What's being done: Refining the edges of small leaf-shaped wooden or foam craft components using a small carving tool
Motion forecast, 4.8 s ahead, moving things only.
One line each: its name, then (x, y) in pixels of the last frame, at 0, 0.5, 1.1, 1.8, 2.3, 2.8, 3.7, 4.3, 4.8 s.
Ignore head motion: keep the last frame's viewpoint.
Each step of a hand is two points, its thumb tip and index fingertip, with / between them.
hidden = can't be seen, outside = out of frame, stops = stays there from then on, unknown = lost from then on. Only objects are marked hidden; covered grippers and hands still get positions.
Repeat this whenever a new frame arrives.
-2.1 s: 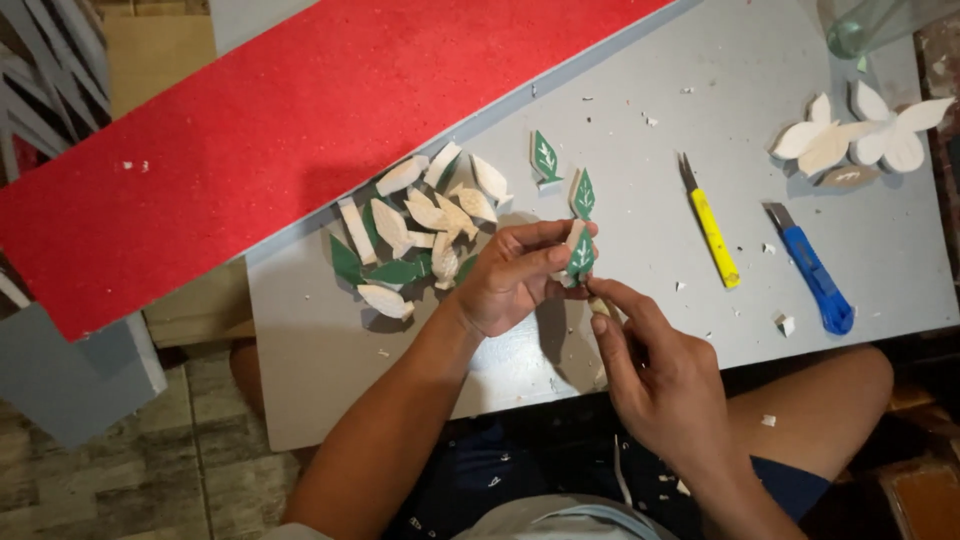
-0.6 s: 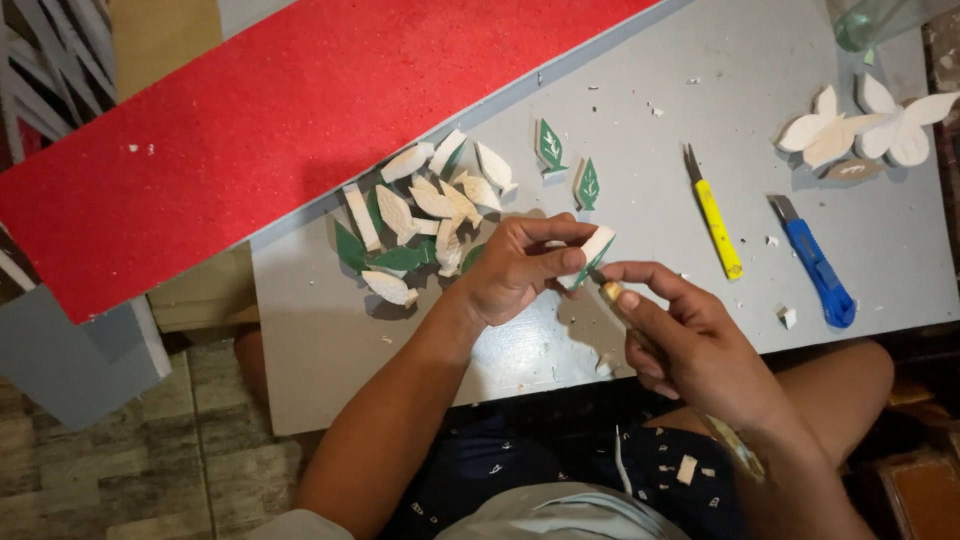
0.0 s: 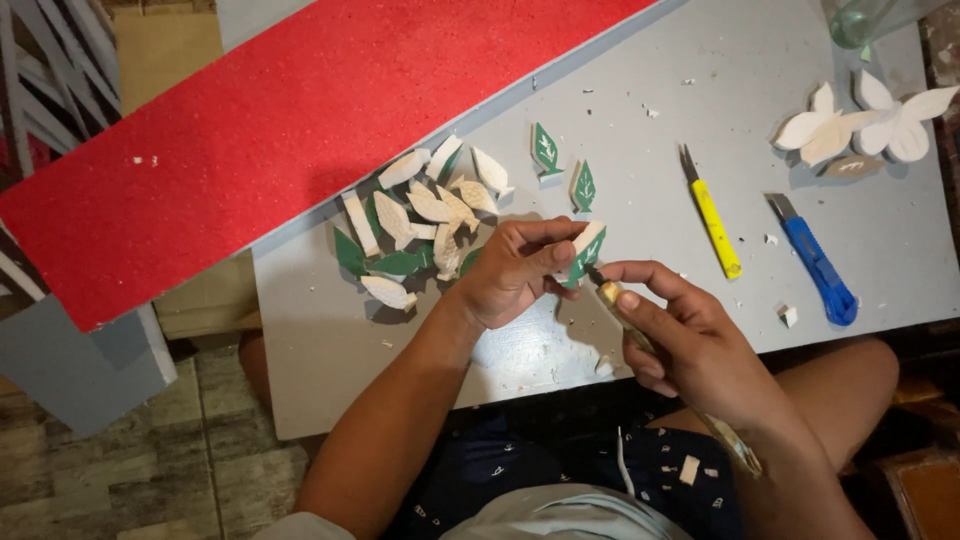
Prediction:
wooden-handled carving knife: (648, 333) (656, 338) (629, 332) (674, 312) (680, 304) (671, 311) (647, 306) (646, 313) (641, 321)
green and white foam leaf: (583, 252) (581, 246) (573, 221) (565, 219) (552, 205) stops
green and white foam leaf: (477, 197) (477, 197) (477, 197) (477, 197) (477, 197) (507, 219) (551, 252) (589, 238) (594, 242)
left hand: (565, 250)/(589, 231) (559, 244)/(584, 219) (560, 235)/(576, 195) (556, 219)/(552, 192) (417, 204)/(410, 188) (458, 202)/(452, 184) (533, 258)/(545, 247) (577, 238)/(583, 205) (586, 244)/(590, 203)
right hand: (629, 297)/(595, 278) (636, 297)/(601, 278) (606, 295)/(579, 233) (690, 257)/(634, 224) (706, 265)/(653, 209) (689, 284)/(646, 214) (632, 279)/(607, 222) (637, 284)/(617, 244) (634, 272)/(615, 240)

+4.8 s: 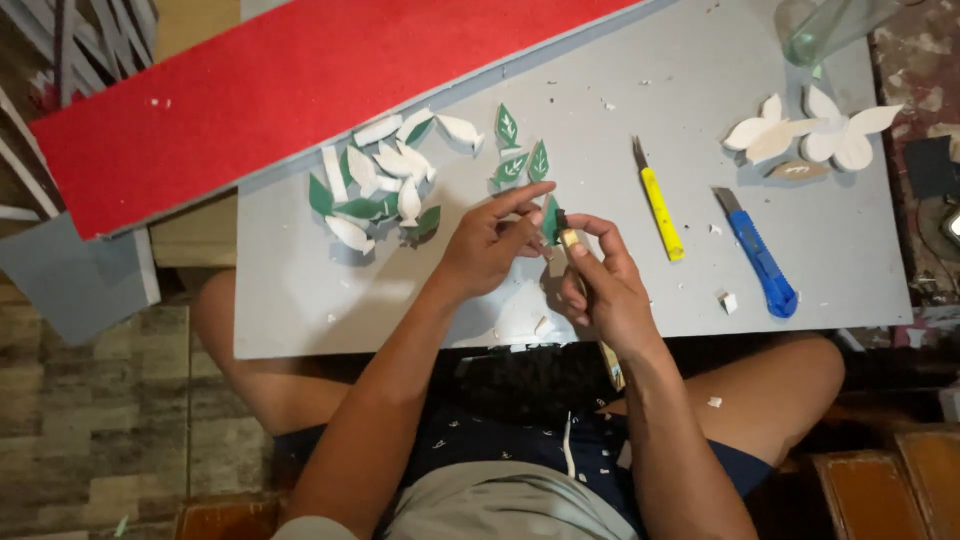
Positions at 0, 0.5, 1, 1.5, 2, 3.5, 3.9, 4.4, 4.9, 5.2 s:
wooden-handled carving knife: (586, 293) (584, 290) (580, 290) (580, 293) (579, 306) (582, 299) (581, 317) (598, 302) stops
left hand: (541, 217)/(548, 183) (538, 220)/(548, 187) (540, 219)/(548, 190) (540, 221)/(549, 194) (539, 222)/(549, 197) (538, 227)/(548, 199) stops
right hand: (581, 245)/(568, 217) (576, 242)/(564, 218) (572, 243)/(563, 219) (567, 247)/(559, 224) (566, 261)/(557, 237) (570, 252)/(561, 227) (564, 270)/(556, 248) (590, 249)/(577, 226) (582, 242)/(567, 228) (580, 244)/(566, 229)

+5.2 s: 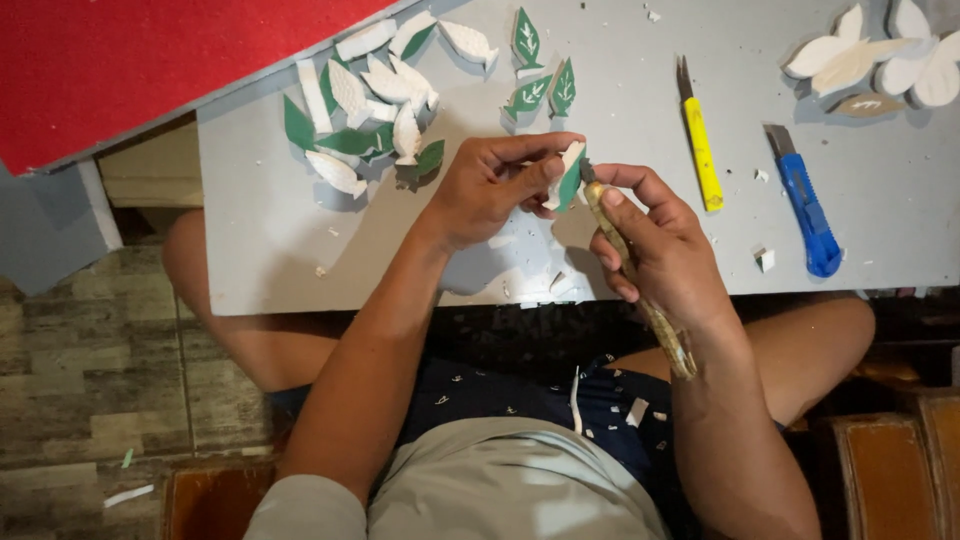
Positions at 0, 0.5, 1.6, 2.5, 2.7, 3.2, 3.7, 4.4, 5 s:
wooden-handled carving knife: (626, 261) (621, 269) (623, 286) (609, 291) (617, 297) (615, 279) (626, 295) (629, 291) (620, 299)
right hand: (612, 191)/(594, 172) (604, 204)/(589, 187) (616, 220)/(602, 196) (589, 229)/(579, 206) (602, 230)/(590, 206) (600, 215)/(587, 191) (615, 229)/(598, 204) (613, 224)/(595, 202) (598, 237)/(584, 217)

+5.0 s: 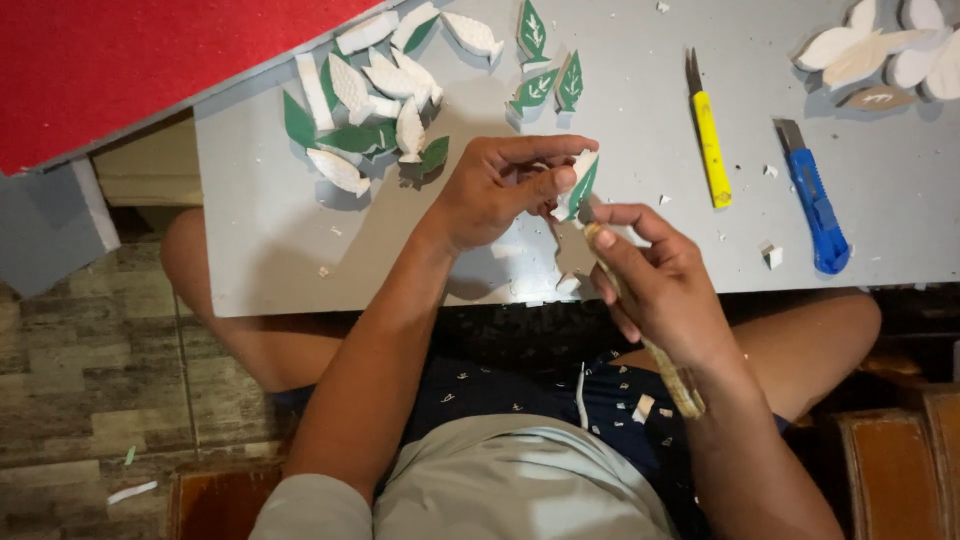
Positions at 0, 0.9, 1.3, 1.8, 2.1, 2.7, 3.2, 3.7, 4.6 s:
wooden-handled carving knife: (627, 297) (620, 302) (623, 295) (623, 291) (644, 298) (617, 281) (612, 276) (619, 283) (629, 281)
right hand: (605, 235)/(591, 213) (606, 262)/(589, 191) (612, 234)/(589, 206) (605, 231)/(587, 210) (629, 245)/(619, 200) (594, 229)/(591, 186) (590, 228)/(585, 186) (595, 238)/(588, 197) (607, 230)/(593, 193)

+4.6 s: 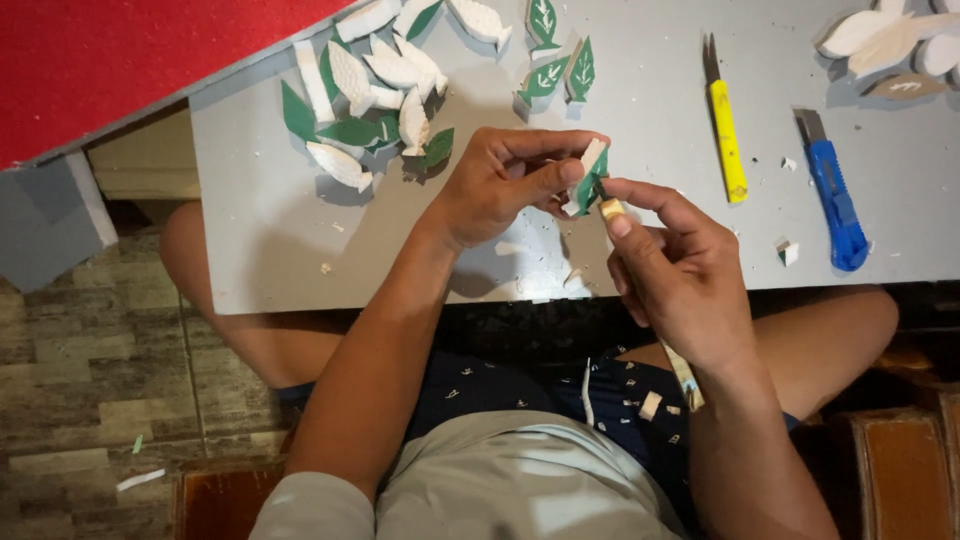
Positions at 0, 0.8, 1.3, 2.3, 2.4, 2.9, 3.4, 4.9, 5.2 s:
wooden-handled carving knife: (639, 278) (650, 285) (656, 287) (663, 299) (660, 295) (637, 278) (635, 279) (619, 264) (619, 265)
left hand: (570, 174)/(588, 142) (572, 177)/(595, 156) (573, 182)/(596, 160) (570, 182)/(593, 155) (570, 181)/(593, 153) (570, 186)/(594, 159) (570, 189)/(594, 161) (569, 183)/(592, 144) (571, 184)/(595, 149)
right hand: (617, 224)/(602, 185) (630, 211)/(607, 202) (630, 205)/(608, 211) (640, 247)/(618, 210) (632, 254)/(641, 201) (626, 255)/(616, 213) (617, 255)/(612, 214) (613, 280)/(624, 219) (615, 276)/(624, 218)

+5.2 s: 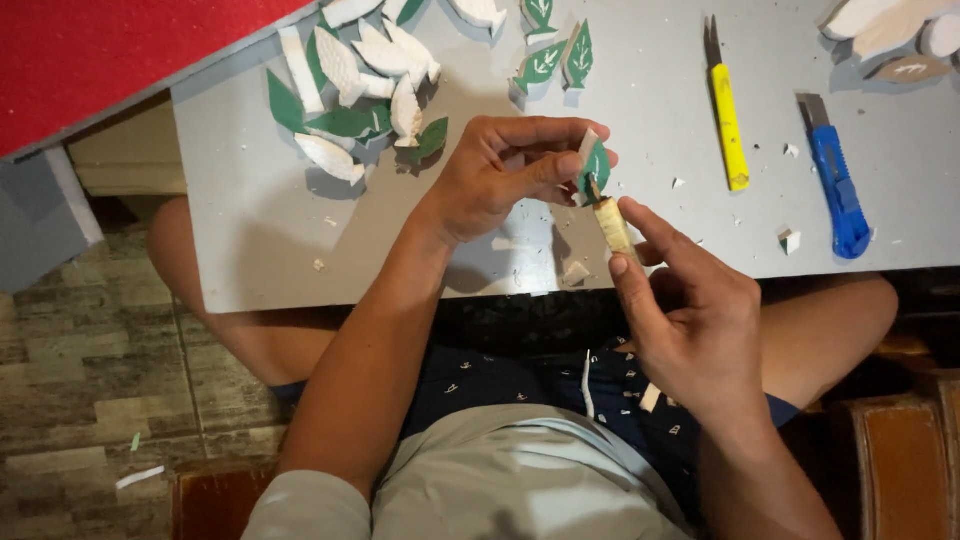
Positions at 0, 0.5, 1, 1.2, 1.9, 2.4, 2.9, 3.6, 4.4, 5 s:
wooden-handled carving knife: (622, 255) (628, 260) (647, 267) (632, 263) (630, 262) (636, 270) (628, 263) (631, 264) stops
right hand: (618, 267)/(628, 206) (624, 278)/(632, 212) (644, 258)/(640, 204) (631, 255)/(623, 207) (627, 254)/(622, 204) (632, 264)/(631, 216) (624, 253)/(623, 205) (631, 255)/(624, 208) stops

